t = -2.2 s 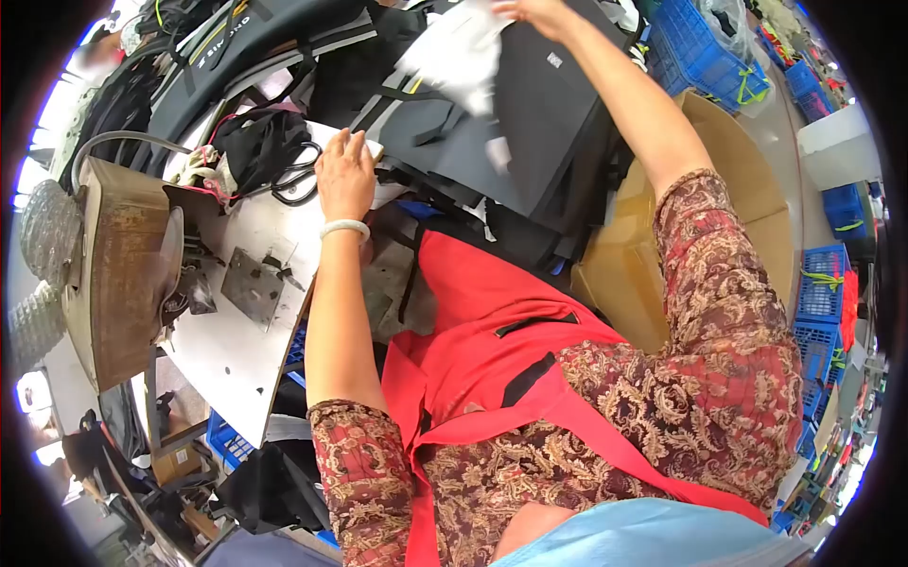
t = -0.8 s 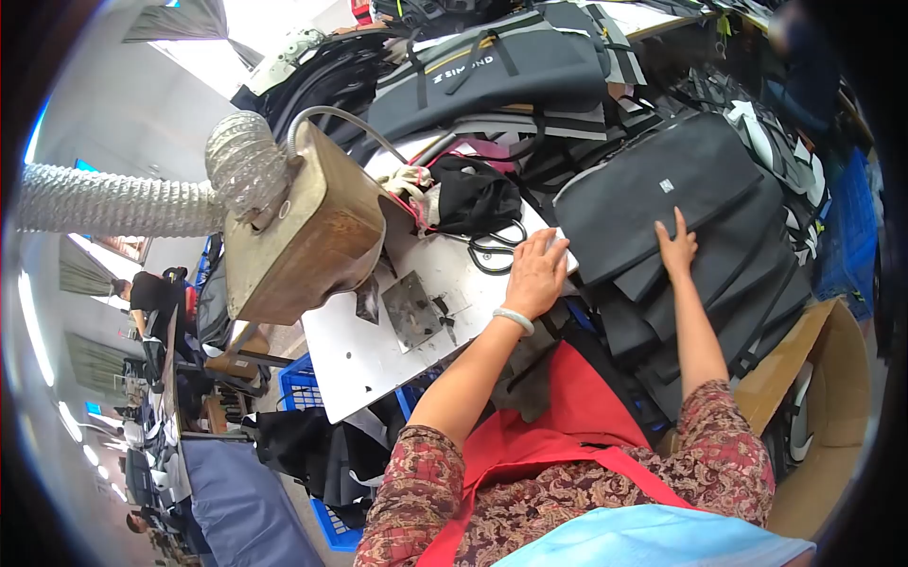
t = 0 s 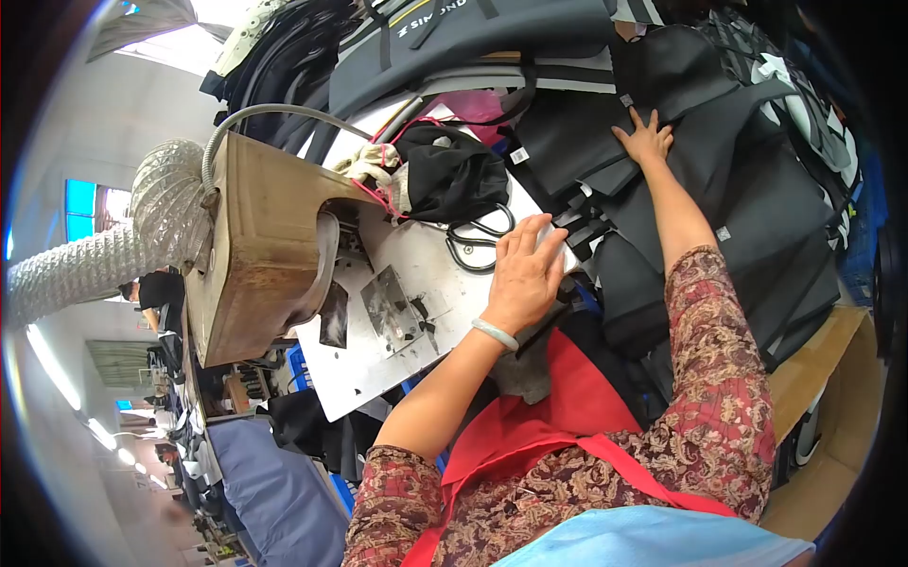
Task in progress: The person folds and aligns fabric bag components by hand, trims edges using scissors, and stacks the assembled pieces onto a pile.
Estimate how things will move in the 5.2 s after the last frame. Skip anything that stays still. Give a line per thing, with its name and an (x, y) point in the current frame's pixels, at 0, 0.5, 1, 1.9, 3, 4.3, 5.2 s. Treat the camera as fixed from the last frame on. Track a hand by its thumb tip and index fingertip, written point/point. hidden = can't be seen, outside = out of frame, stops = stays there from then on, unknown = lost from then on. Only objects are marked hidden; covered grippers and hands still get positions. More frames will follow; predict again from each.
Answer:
dark gray bag panel with small white label: (621, 116) (655, 124) stops
stack of gray SIMOND bag panels: (468, 35) (468, 35) (418, 31) (395, 42) (394, 184) stops
left hand: (559, 258)/(563, 233) (556, 258)/(560, 232) (556, 255)/(558, 228) (555, 257)/(558, 230) (556, 252)/(559, 227) (454, 435)/(459, 427) (362, 460)/(343, 462)
right hand: (616, 130)/(633, 106) (545, 117)/(549, 107) outside outside (651, 145)/(657, 118) (537, 357)/(537, 349) (533, 360)/(531, 354)

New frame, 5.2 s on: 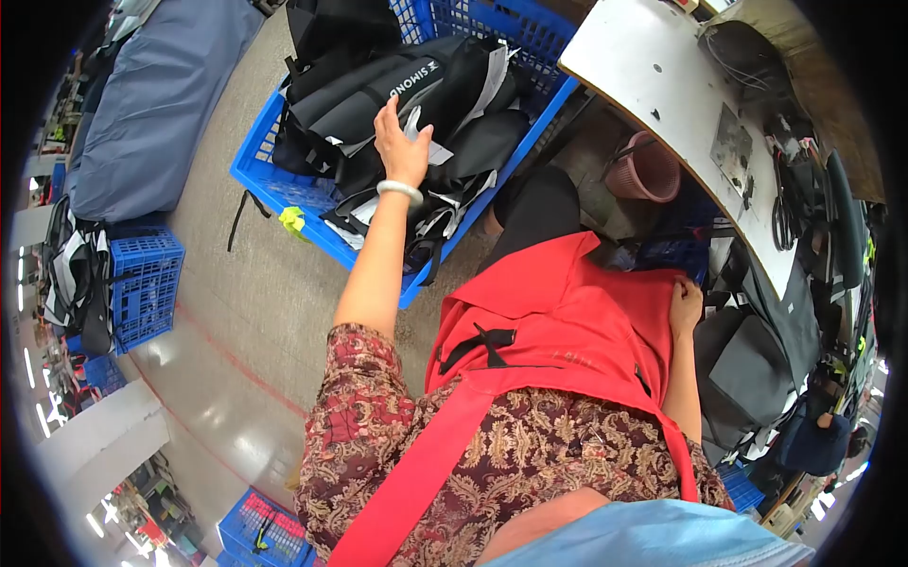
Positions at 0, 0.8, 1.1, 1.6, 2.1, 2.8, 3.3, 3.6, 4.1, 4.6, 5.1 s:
dark gray bag piece with white lining: (468, 153) (455, 247) (459, 246) (452, 248) (502, 273) (572, 300) (579, 309) (601, 296) (649, 343) (711, 358) (696, 382)
dark gray bag piece with black trim: (397, 102) (397, 102) (397, 102) (397, 102) (397, 102) (422, 189) (459, 177) (480, 192) (641, 331) stops
left hand: (428, 126)/(402, 99) (583, 341)/(545, 327) (585, 347)/(567, 321) (571, 352)/(567, 324) (409, 213)/(408, 206) (447, 219)/(443, 216) (417, 186)/(410, 169) (484, 240)/(484, 209) (613, 349)/(632, 272) (736, 351)/(741, 319) (634, 253)/(675, 240)
right hand: (679, 282)/(678, 276) (654, 241)/(649, 232) (533, 229)/(537, 197) (523, 227)/(534, 206) (572, 262)/(571, 255) (700, 311)/(692, 303) (702, 313)/(711, 321) (719, 285)/(720, 284) (701, 356)/(713, 314) (768, 406)/(783, 391) (751, 448)/(764, 422)

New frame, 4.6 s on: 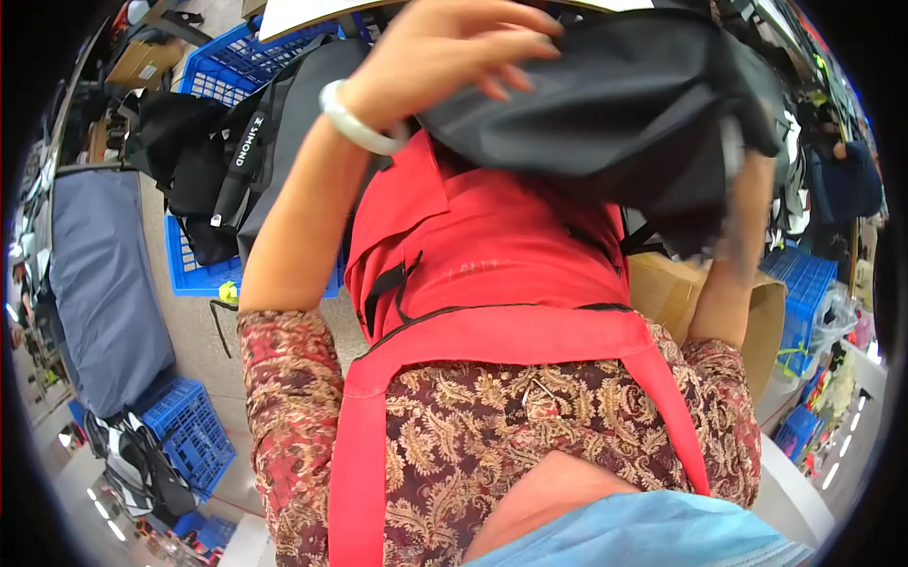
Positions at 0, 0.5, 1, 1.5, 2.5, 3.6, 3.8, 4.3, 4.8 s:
dark gray bag piece with white lining: (610, 113) (618, 151) (633, 175) (593, 196) (644, 165) (652, 175) (640, 170) stops
left hand: (540, 47)/(542, 27) (442, 92)/(457, 47) (488, 140)/(505, 135) (514, 215)/(534, 203) (512, 211)/(512, 184) (487, 209)/(508, 184) (512, 188)/(528, 172) unknown
right hand: (734, 117)/(735, 89) (768, 190)/(761, 154) (751, 207)/(743, 194) (536, 133)/(544, 114) (541, 109)/(543, 102) (544, 114)/(542, 102) (543, 114)/(542, 100) (549, 111)/(549, 99) (550, 114)/(550, 101)

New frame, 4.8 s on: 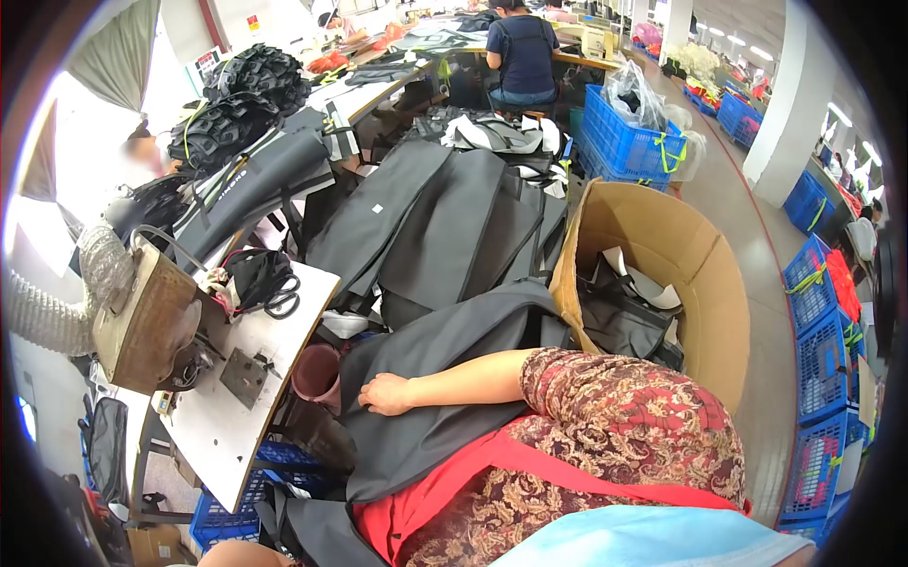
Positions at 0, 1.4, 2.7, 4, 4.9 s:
dark gray bag piece with white lining: (440, 354) (445, 351) (431, 395) (336, 370) (320, 365)
right hand: (373, 412)/(366, 405) (373, 412)/(365, 405) (375, 448)/(364, 446) (248, 341)/(251, 331) (229, 345)/(232, 338)

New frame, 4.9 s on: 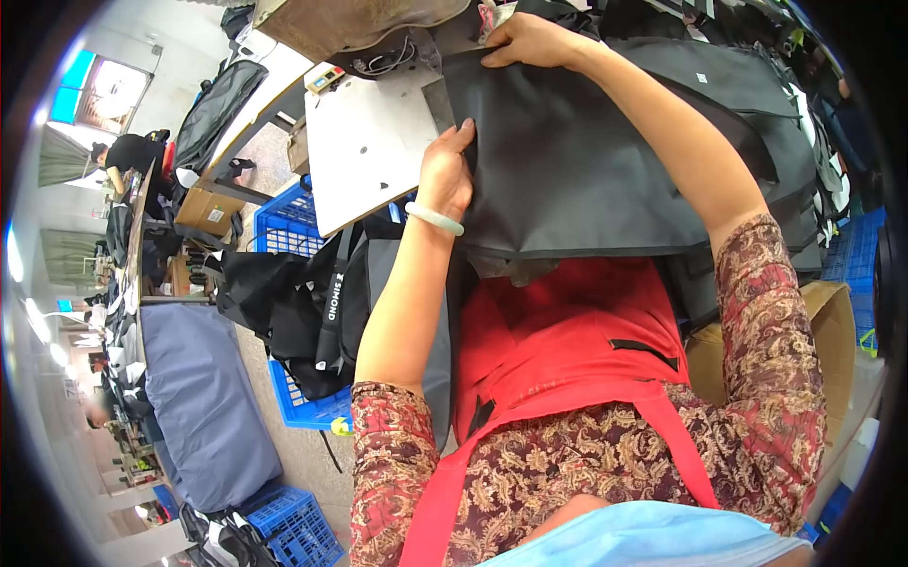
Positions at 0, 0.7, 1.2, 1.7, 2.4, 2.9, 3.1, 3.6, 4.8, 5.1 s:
dark gray bag piece with white lining: (582, 170) (611, 225) (619, 258) (601, 264) (586, 256) (608, 291) stops
left hand: (468, 121)/(483, 117) (494, 199)/(503, 194) (456, 273)/(451, 270) (617, 454)/(635, 449) (647, 558)/(686, 528) outside unknown
right hand: (485, 63)/(492, 58) outside (684, 196)/(679, 191) (688, 227)/(685, 209) (680, 240)/(678, 223) (760, 247)/(765, 204) unknown

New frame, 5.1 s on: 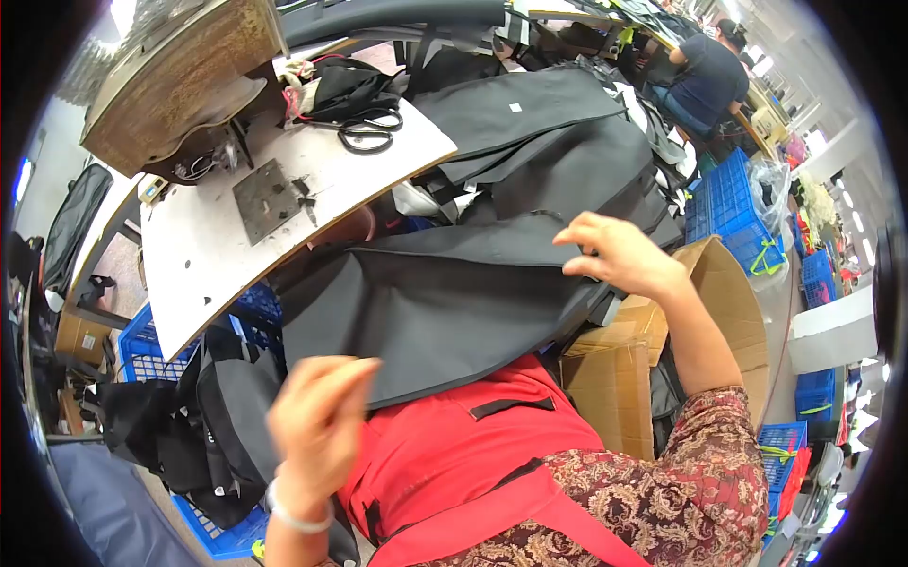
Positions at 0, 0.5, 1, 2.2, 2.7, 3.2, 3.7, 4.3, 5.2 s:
dark gray bag piece with white lining: (440, 312) (451, 296) (342, 366) (273, 265) (274, 258) (269, 260) (319, 301) (320, 301) (306, 321)
black-handled scissors: (359, 130) (359, 130) (359, 130) (359, 130) (359, 130) (359, 130) (359, 130) (362, 142) (315, 267)
left hand: (362, 381)/(367, 365) (492, 364)/(500, 352) (270, 397)/(279, 380) (231, 206)/(236, 206) (231, 197)/(235, 199) (226, 186)/(233, 188) (274, 289)/(281, 285) (263, 295)/(267, 286) (240, 273)/(244, 263)
right hand: (573, 272)/(561, 242) (570, 250)/(535, 236) (394, 396)/(389, 371) (249, 193)/(259, 195) (247, 184)/(254, 189) (245, 171)/(249, 178) (342, 155)/(341, 151) (390, 148)/(391, 137) (345, 312)/(331, 261)

